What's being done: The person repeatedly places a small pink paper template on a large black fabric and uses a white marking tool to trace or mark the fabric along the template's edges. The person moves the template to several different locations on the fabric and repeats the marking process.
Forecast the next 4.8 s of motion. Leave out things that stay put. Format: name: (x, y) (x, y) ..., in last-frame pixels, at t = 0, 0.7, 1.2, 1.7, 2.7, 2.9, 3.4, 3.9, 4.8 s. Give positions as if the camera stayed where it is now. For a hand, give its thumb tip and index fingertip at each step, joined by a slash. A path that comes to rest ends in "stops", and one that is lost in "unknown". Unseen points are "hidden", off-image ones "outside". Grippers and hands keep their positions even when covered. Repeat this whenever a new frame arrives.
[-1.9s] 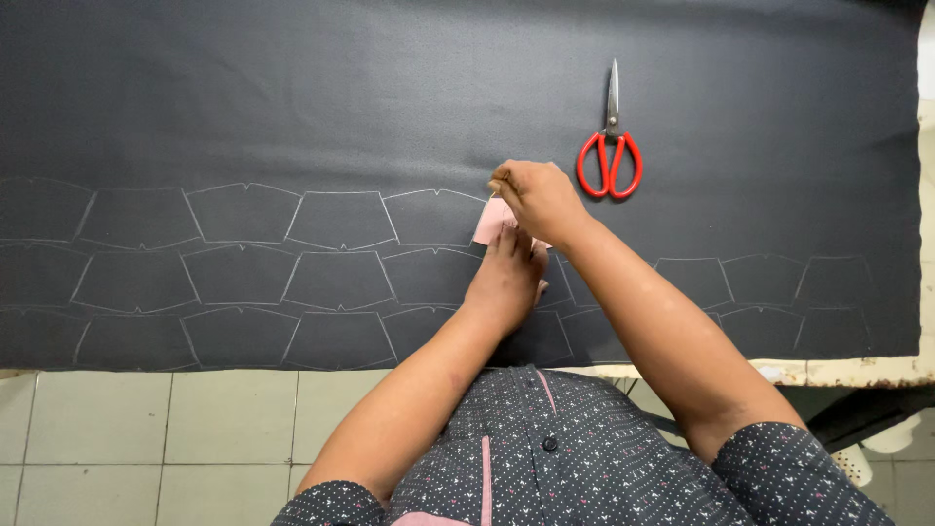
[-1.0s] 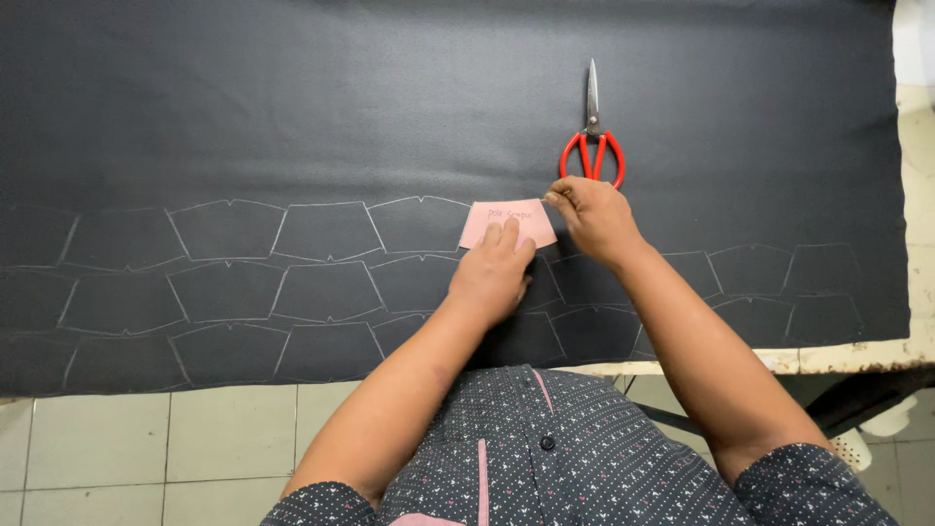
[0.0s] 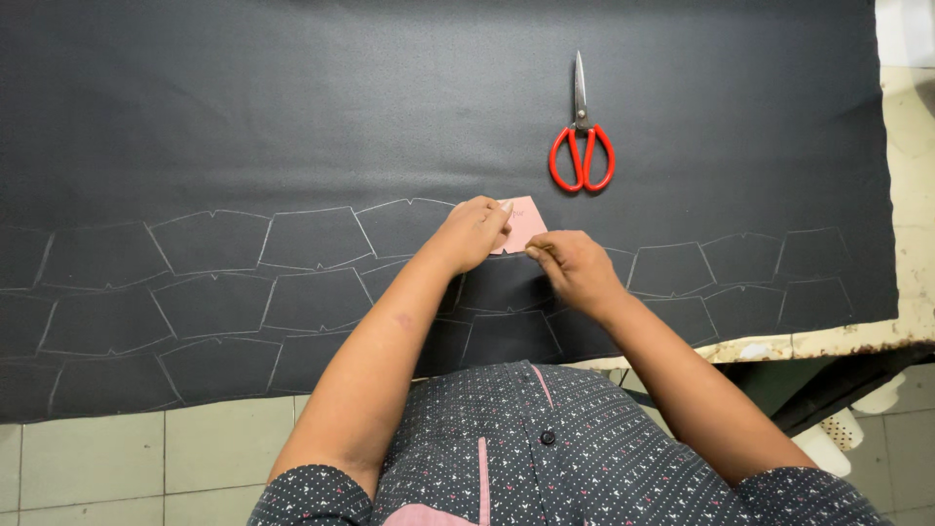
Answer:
pink paper template: (505, 226) (507, 226) (509, 225) (509, 226) (586, 212) (586, 216) stops
thin marking pen: (532, 248) (515, 251) (477, 253) (582, 186) (632, 192) stops
red-handled scissors: (581, 127) (581, 127) (581, 127) (583, 127) (619, 86) stops
left hand: (507, 203)/(502, 229) (505, 195)/(503, 222) (502, 186)/(509, 216) (502, 254)/(498, 197) (546, 238)/(538, 206) (545, 234)/(540, 206) (550, 235)/(541, 208) (547, 234)/(542, 208) (560, 243)/(573, 225)
right hand: (531, 252)/(532, 245) (517, 255)/(518, 249) (481, 260)/(474, 255) (567, 210)/(558, 185) (615, 208)/(623, 190) (613, 210)/(619, 189) (613, 214)/(624, 198) stops

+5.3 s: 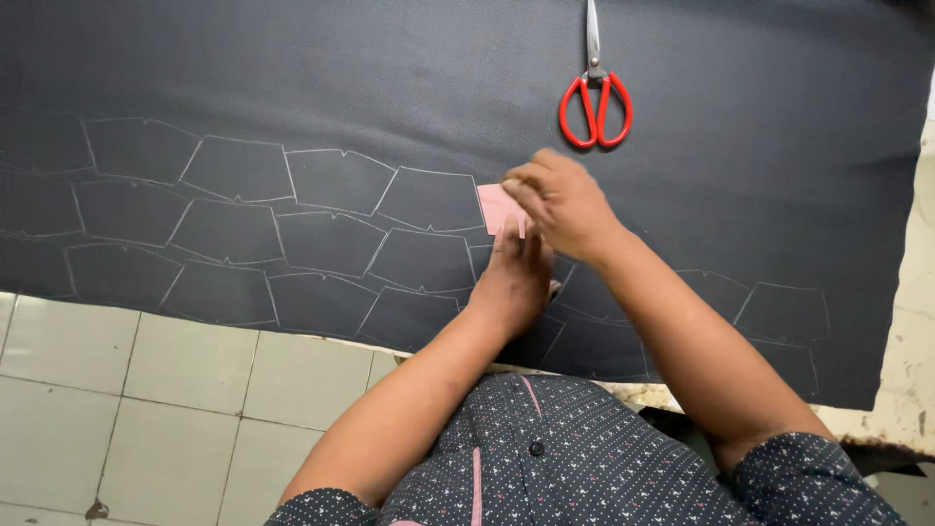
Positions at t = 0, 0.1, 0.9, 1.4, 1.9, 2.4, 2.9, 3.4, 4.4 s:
pink paper template: (516, 212) (502, 213) (507, 214) (521, 210) (524, 210) (524, 210) (529, 209) (534, 213) (535, 205)
thin marking pen: (512, 208) (496, 210) (477, 176) (522, 177) (544, 179) (548, 178) (592, 196) (584, 220) (511, 235)
left hand: (556, 287)/(542, 232) (556, 290)/(542, 239) (551, 289)/(541, 234) (553, 289)/(546, 232) (553, 288)/(548, 229) (554, 288)/(551, 230) (551, 246)/(547, 233) (550, 192)/(534, 217) (530, 175)/(530, 212)
right hand: (511, 189)/(511, 183) (490, 203)/(493, 200) (475, 179)/(479, 175) (520, 177)/(523, 171) (543, 181)/(547, 176) (548, 180)/(553, 172) (591, 195)/(594, 191) (583, 223)/(586, 217) (513, 240)/(511, 231)

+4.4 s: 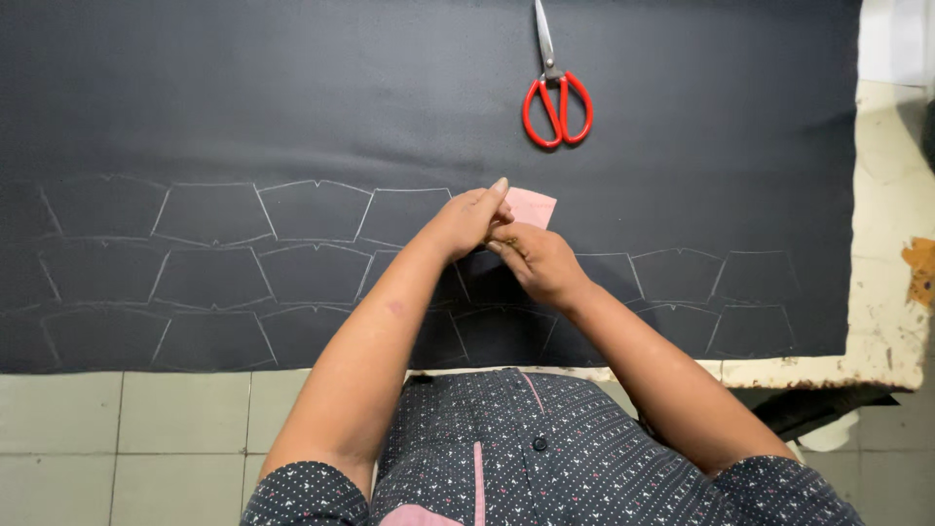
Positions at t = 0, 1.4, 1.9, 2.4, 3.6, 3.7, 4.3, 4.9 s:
pink paper template: (513, 209) (598, 224) (597, 224) (596, 223) (596, 223) (595, 223) (596, 221) (574, 224)
thin marking pen: (494, 243) (653, 228) (652, 228) (653, 231) (651, 231) (651, 231) (643, 209) (558, 224)
left hand: (503, 182)/(508, 215) (553, 244)/(551, 237) (551, 245)/(549, 239) (550, 244)/(547, 238) (548, 245)/(548, 237) (548, 245)/(546, 238) (609, 288)/(609, 241) (605, 290)/(592, 251)
right hand: (497, 247)/(493, 238) (637, 233)/(637, 214) (641, 240)/(634, 215) (641, 239)/(635, 216) (640, 238)/(633, 216) (639, 238)/(633, 216) (637, 219)/(634, 208) (556, 213)/(559, 209)

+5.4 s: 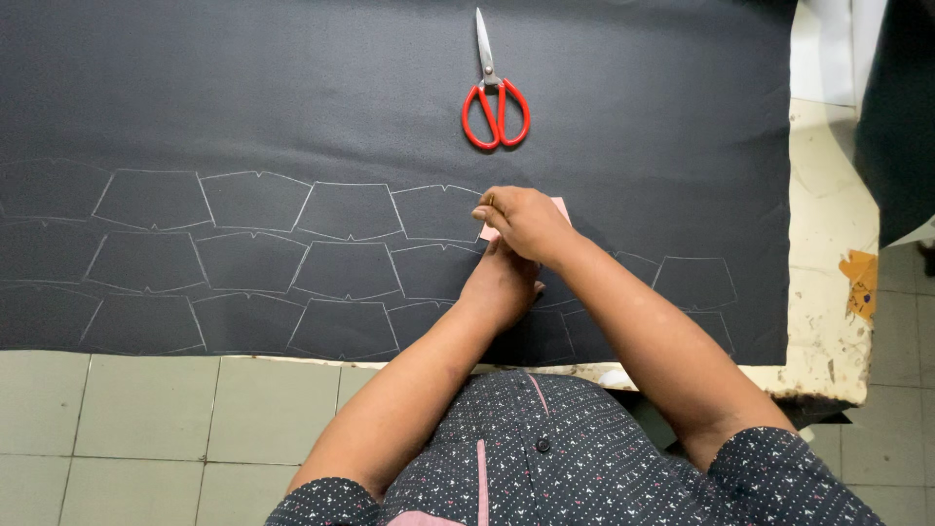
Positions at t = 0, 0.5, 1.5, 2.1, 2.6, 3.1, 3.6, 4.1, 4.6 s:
pink paper template: (519, 224) (515, 220) (535, 220) (539, 221) (538, 222) (538, 220) (542, 221) (542, 223) (596, 246)
thin marking pen: (482, 224) (502, 188) (590, 235) (593, 240) (546, 249) (540, 248) (511, 244) (556, 255) (657, 237)
left hand: (540, 292)/(531, 251) (540, 288)/(540, 239) (548, 236)/(542, 239) (547, 203)/(535, 226) (544, 199)/(534, 232) (539, 195)/(533, 230) (537, 173)/(541, 222) (524, 250)/(529, 207) (588, 272)/(584, 270)
right hand: (477, 212)/(483, 210) (499, 183)/(505, 181) (592, 232)/(593, 231) (593, 237)/(595, 235) (549, 250)/(551, 246) (541, 250)/(543, 244) (515, 250)/(515, 240) (561, 254)/(555, 261) (635, 244)/(630, 232)

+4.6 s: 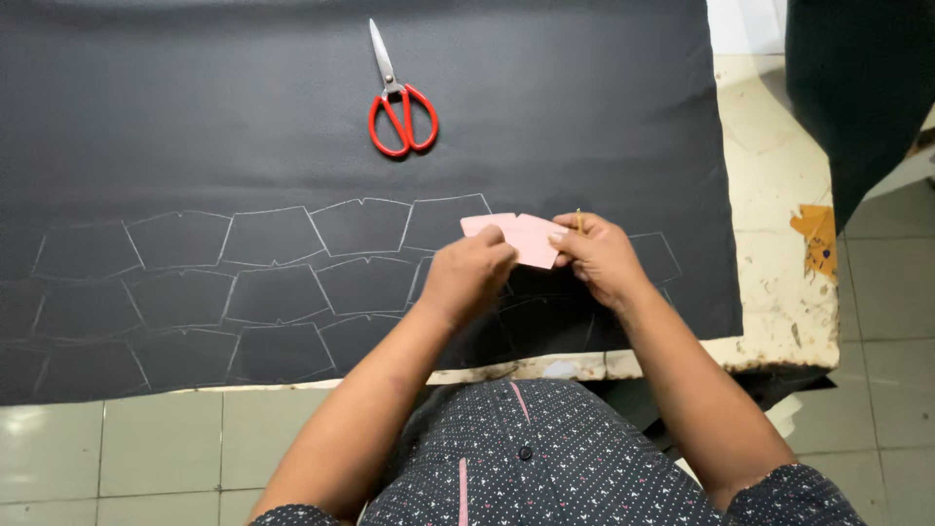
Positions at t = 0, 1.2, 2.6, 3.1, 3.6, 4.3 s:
pink paper template: (517, 238) (537, 212) (515, 215) (534, 209) (514, 214) (533, 210)
thin marking pen: (580, 221) (597, 189) (516, 205) (499, 225) (485, 190) (539, 179)
left hand: (510, 266)/(505, 265) (484, 230)/(487, 200) (565, 283)/(531, 228) (558, 289)/(539, 267) (551, 283)/(531, 229) (550, 278)/(538, 223)
right hand: (556, 232)/(555, 219) (570, 203)/(582, 194) (518, 204)/(521, 203) (489, 220)/(500, 218) (480, 188)/(485, 184) (536, 174)/(540, 176)

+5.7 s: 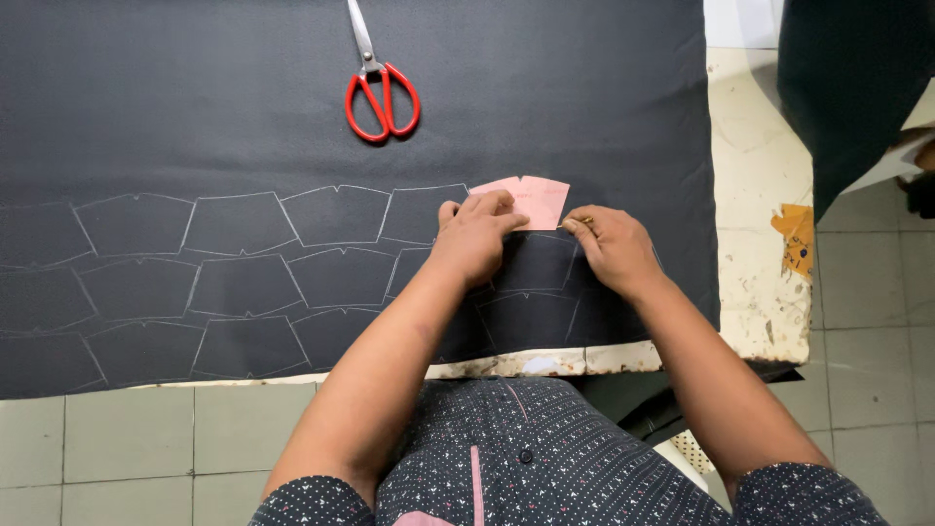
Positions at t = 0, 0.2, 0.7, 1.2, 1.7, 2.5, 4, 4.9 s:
pink paper template: (522, 203) (520, 202) (521, 201) (523, 204) (619, 186) (612, 197) stops
thin marking pen: (567, 224) (571, 229) (501, 232) (569, 187) (605, 192) (662, 201) (662, 206) (574, 201)
left hand: (494, 239)/(523, 223) (483, 233)/(513, 221) (485, 229)/(511, 224) (485, 230)/(498, 193) (549, 233)/(562, 214) (565, 221)/(567, 212) (589, 236)/(591, 227) (614, 283)/(606, 240)
right hand: (569, 223)/(570, 221) (570, 228)/(570, 225) (506, 234)/(505, 229) (547, 211)/(569, 185) (664, 199)/(672, 191) (651, 216)/(650, 188) (654, 211)/(648, 195) (570, 189)/(574, 190)

